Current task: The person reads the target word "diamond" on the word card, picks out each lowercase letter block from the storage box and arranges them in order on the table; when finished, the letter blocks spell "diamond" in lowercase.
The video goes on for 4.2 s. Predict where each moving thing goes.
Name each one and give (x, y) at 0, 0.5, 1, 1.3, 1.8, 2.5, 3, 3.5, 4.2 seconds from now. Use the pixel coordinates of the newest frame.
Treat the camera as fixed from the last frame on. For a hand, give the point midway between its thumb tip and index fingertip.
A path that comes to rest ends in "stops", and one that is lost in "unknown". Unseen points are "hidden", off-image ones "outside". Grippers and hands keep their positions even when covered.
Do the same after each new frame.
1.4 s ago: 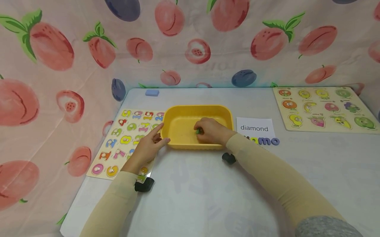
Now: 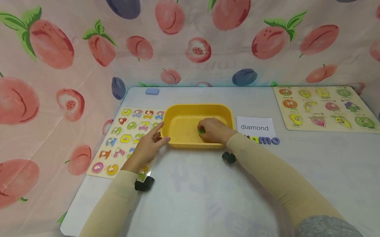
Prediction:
green letter n block: (201, 132) (203, 124) (230, 124) (249, 125) (271, 127) (286, 136) (286, 140) stops
right hand: (201, 132) (203, 125) (229, 125) (248, 126) (269, 129) (284, 137) (285, 141) (283, 141) (281, 141)

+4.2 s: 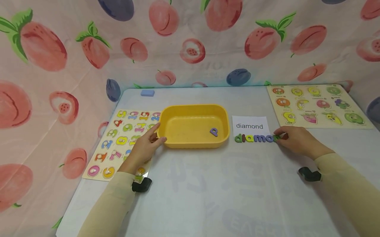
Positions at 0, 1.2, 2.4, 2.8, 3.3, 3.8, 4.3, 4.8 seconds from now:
right hand: (275, 139) (270, 138) (253, 121) (224, 123) (205, 126) (199, 130) stops

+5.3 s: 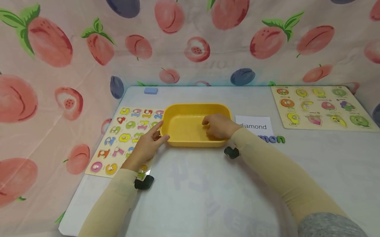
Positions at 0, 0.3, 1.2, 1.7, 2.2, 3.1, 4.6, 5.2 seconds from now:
purple letter d block: hidden hidden (205, 129) (205, 129) (203, 128) (200, 128) (266, 124) (286, 131)
right hand: (206, 128) (203, 129) (203, 127) (205, 127) (202, 129) (201, 126) (267, 125) (286, 131)

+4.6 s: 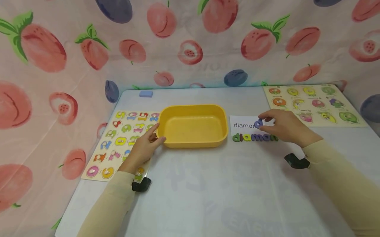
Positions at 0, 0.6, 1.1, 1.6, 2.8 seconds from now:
purple letter d block: (258, 123) (278, 129) (282, 133) (282, 135) hidden
right hand: (259, 124) (278, 129) (282, 133) (282, 135) unknown

